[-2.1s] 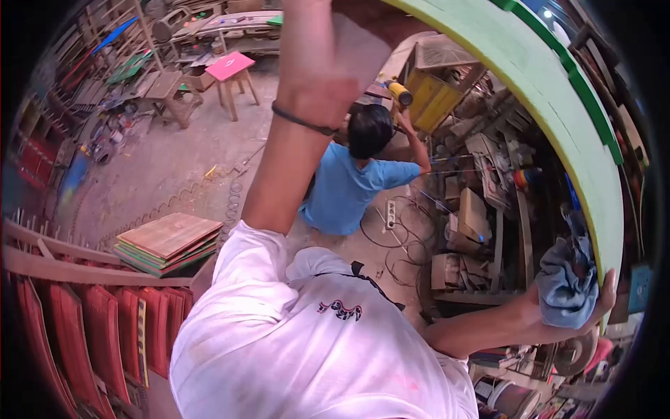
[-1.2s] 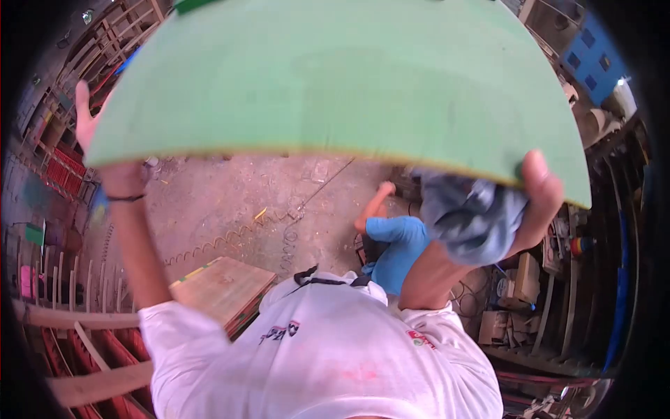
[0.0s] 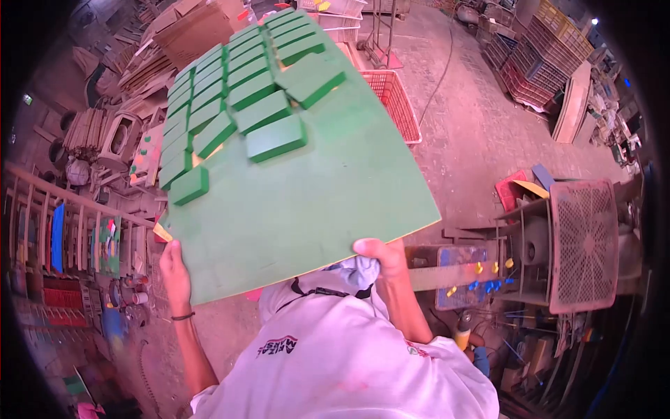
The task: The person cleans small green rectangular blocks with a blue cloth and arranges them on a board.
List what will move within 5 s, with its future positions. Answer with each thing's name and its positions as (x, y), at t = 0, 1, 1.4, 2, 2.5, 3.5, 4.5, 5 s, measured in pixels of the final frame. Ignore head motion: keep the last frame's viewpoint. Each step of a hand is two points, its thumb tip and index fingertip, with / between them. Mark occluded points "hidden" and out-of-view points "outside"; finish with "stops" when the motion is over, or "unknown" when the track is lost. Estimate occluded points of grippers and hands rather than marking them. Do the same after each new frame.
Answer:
large green board: (288, 157) (441, 35) (448, 36) (427, 51) (414, 78) (409, 84) stops
blue cloth: (361, 270) (502, 92) (501, 62) (473, 64) (452, 87) (445, 90) (455, 77) (435, 73)
small green block: hidden hidden (438, 20) (416, 37) (401, 65) (396, 71) stops
small green block: hidden (452, 23) (447, 22) (424, 38) (408, 65) (404, 71) stops
small green block: (263, 111) (440, 25) (445, 25) (426, 43) (411, 71) (407, 78) stops
small green block: (275, 137) (447, 38) (453, 35) (434, 50) (417, 76) (413, 82) stops
small green block: (189, 185) (411, 44) (437, 49) (429, 67) (414, 96) (411, 103) stops
small green block: (175, 168) (395, 37) (423, 46) (418, 67) (403, 98) stops
small green block: (214, 134) (420, 24) (436, 29) (422, 49) (408, 79) (404, 86) stops
small green block: hidden (412, 15) (428, 23) (416, 44) (401, 76) (397, 83) stops
small green block: hidden (436, 10) (442, 14) (423, 34) (410, 63) (404, 70) stops
small green block: hidden hidden (414, 42) (410, 65) (395, 96) (393, 103) stops
left hand: (173, 242)/(181, 242) (409, 67)/(405, 72) (442, 79)/(440, 84) (443, 87)/(443, 91) (427, 113)/(428, 116) (425, 116)/(426, 121) (425, 115)/(429, 123) (408, 99)/(401, 99)
right hand: (355, 249)/(352, 217) (497, 82)/(488, 77) (495, 55)/(493, 57) (471, 60)/(460, 58) (448, 83)/(438, 81) (439, 86)/(431, 86) (459, 67)/(449, 70) (432, 71)/(427, 68)

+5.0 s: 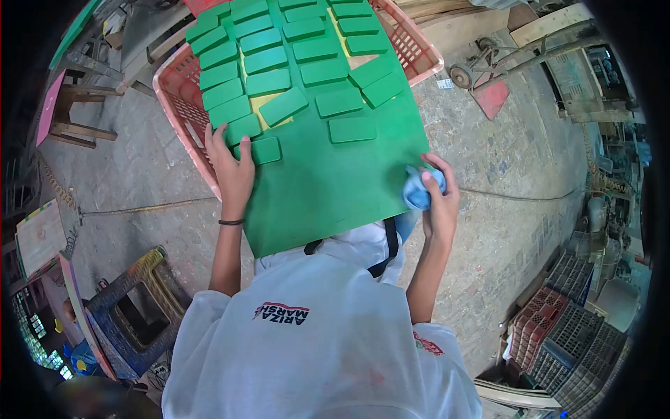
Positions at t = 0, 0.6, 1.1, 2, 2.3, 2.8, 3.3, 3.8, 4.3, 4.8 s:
blue cloth: (422, 188) (411, 104) (337, 83) (388, 57) (356, 88) (442, 84) (457, 142) (371, 86) (383, 229) (379, 202)
small green block: (371, 72) (371, 72) (369, 76) (367, 83) (372, 80) (383, 75) (398, 68) (344, 129) (342, 113) (332, 112)
small green block: (383, 89) (383, 89) hidden hidden hidden hidden (408, 86) (391, 103) (371, 124) (365, 123)
small green block: (241, 130) (254, 125) stops
small green block: (229, 111) (242, 107) (245, 105) stops
left hand: (244, 138)/(225, 124) (259, 135)/(240, 115) (271, 134)/(251, 107) (270, 135)/(252, 111) (269, 135)/(251, 110) (389, 104)/(376, 61) (401, 94)/(392, 38) (329, 83)/(371, 73) (329, 83)/(363, 75) (319, 84)/(356, 70)
right hand: (421, 175)/(428, 156) (415, 94)/(419, 84) (329, 95)/(331, 73) (384, 63)/(384, 49) (368, 84)/(364, 77) (457, 80)/(453, 72) (474, 139)/(486, 119) (355, 96)/(361, 56) (394, 193)/(399, 159) (382, 192)/(393, 167)

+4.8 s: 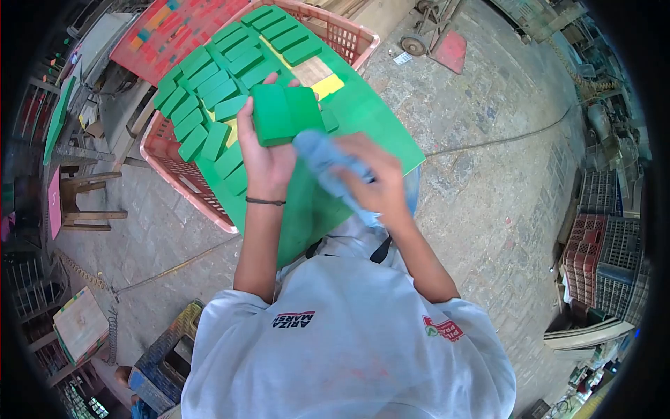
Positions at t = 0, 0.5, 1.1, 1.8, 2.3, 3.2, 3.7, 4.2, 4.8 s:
blue cloth: (337, 170) (390, 176) (395, 140) (393, 157) (397, 164) (434, 165) (340, 147) (368, 93) (313, 202)
small green block: (272, 114) (321, 138) (357, 150) (344, 149) (351, 154) stops
small green block: (304, 111) (350, 146) (378, 155) stops
small green block: (299, 112) (299, 112) (299, 112) (299, 112) (299, 112) (318, 119) (315, 128) (320, 129) (293, 111)
small green block: (315, 127) (315, 127) (315, 127) (315, 127) (315, 127) (327, 141) (307, 149) (291, 142) (269, 125)
left hand: (251, 96)/(280, 74) (300, 118)/(333, 110) (347, 137)/(347, 137) (343, 143)/(331, 141) (336, 154)/(329, 146) (316, 157)/(314, 105) (317, 142)/(311, 92) (266, 123)/(303, 97) (240, 100)/(279, 81)
right hand: (337, 160)/(334, 134) (396, 172)/(390, 145) (371, 180)/(383, 133) (375, 182)/(385, 136) (386, 181)/(398, 138) (432, 151)/(436, 126) (309, 180)/(329, 108) (352, 82)/(369, 53) (317, 185)/(306, 168)

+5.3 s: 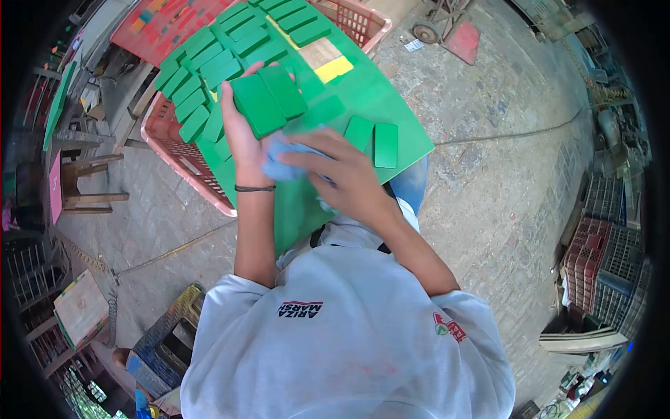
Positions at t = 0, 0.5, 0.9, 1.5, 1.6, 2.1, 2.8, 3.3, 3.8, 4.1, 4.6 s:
blue cloth: (288, 157) (305, 177) (278, 131) (300, 157) (346, 60) (420, 119) (461, 154) (459, 148) (460, 146) (468, 150) (451, 149)
small green block: (283, 92) (277, 94) (289, 95) (272, 94) (289, 99) (306, 101) (330, 90) (312, 92) (311, 121) stops
small green block: (258, 105) (248, 109) (259, 102) (242, 113) (256, 115) (290, 109) (333, 111) (309, 108) (332, 133) stops
left hand: (224, 81)/(263, 62) (215, 87)/(254, 61) (232, 91)/(273, 72) (205, 89)/(248, 62) (222, 84)/(270, 62) (264, 83)/(295, 74) (333, 99)/(313, 75) (323, 109)/(291, 89) (333, 154)/(309, 118) (255, 166)/(230, 132) (254, 182)/(228, 148)
right hand: (307, 171)/(285, 155) (327, 163)/(305, 136) (301, 160)/(275, 142) (342, 173)/(305, 148) (358, 106)/(327, 62) (436, 130)/(430, 110) (469, 164)/(471, 147) (467, 159)/(469, 142) (468, 157)/(470, 140) (475, 161)/(479, 144) (461, 158)/(464, 139)

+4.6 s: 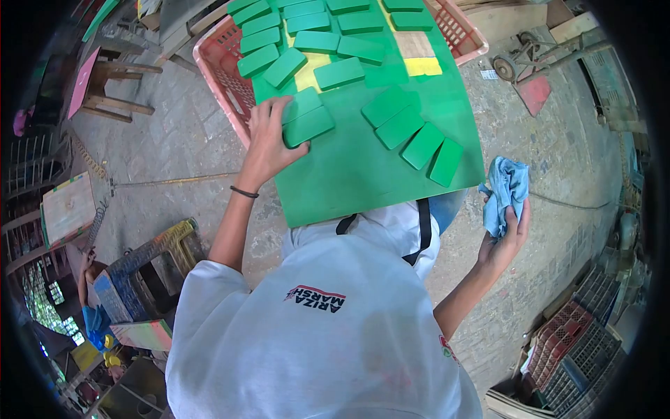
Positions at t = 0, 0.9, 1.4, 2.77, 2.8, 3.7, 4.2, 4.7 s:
blue cloth: (505, 194) (322, 82) (359, 72) (359, 154) (357, 176) (435, 206) (466, 204) (372, 87)
small green block: (308, 127) (319, 133) hidden (325, 125) (320, 124) (330, 166) stops
small green block: (299, 106) hidden hidden (351, 121) (346, 122) (320, 145) stops
small green block: (339, 73) (339, 73) (339, 73) (339, 73) (339, 73) (339, 73) (332, 79) (358, 129)
left hand: (303, 144)/(291, 98) (288, 94)/(334, 76) (326, 86)/(373, 75) (310, 108)/(345, 107) (306, 106)/(341, 104) (330, 172)/(318, 124) (338, 88)/(322, 60) (348, 80)/(379, 68)
right hand: (511, 206)/(518, 190) (331, 110)/(326, 73) (360, 105)/(350, 75) (374, 192)/(357, 161) (375, 202)/(357, 172) (453, 205)/(443, 183) (486, 212)/(483, 194) (366, 112)/(375, 71)

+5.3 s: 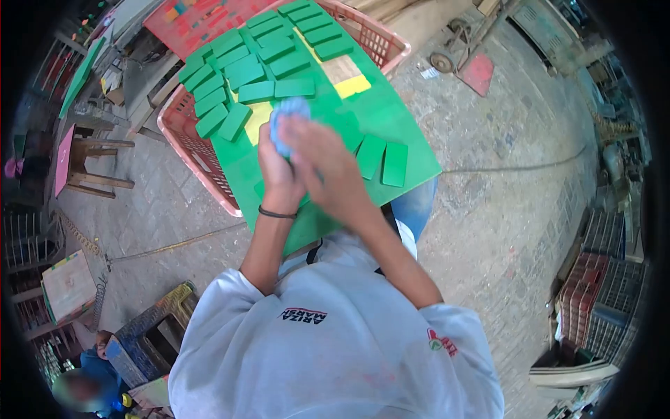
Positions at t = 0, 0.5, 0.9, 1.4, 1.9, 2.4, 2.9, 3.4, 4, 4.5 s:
blue cloth: (290, 124) (279, 186) (277, 136) (399, 176) (434, 193) (433, 191) (438, 201) (438, 199) (444, 202) (440, 194)
small green block: (280, 140) (271, 128) (269, 113) (285, 137) (278, 134) stops
small green block: (256, 91) (256, 91) (256, 91) (256, 91) (260, 90) (286, 75) (302, 74) (299, 77) (300, 84) (300, 85)
small green block: (294, 88) (294, 88) (294, 88) (294, 88) (294, 88) (294, 88) (298, 92) (296, 95) (293, 104) (298, 103)
left hand: (267, 120)/(288, 110) (248, 114)/(277, 97) (247, 111)/(268, 97) (287, 127)/(273, 132) (267, 103)/(268, 78) (293, 86)/(293, 63) (310, 82)/(313, 62) (311, 82)/(310, 66) (298, 99)/(310, 69) (290, 113)/(300, 74)
right hand: (296, 154)/(287, 136) (294, 207)/(282, 184) (289, 163)/(269, 142) (419, 173)/(405, 164) (449, 187)/(444, 169) (447, 181)/(443, 169) (452, 191)/(449, 181) (453, 189)/(449, 179) (460, 194)/(456, 183) (459, 187)/(449, 175)

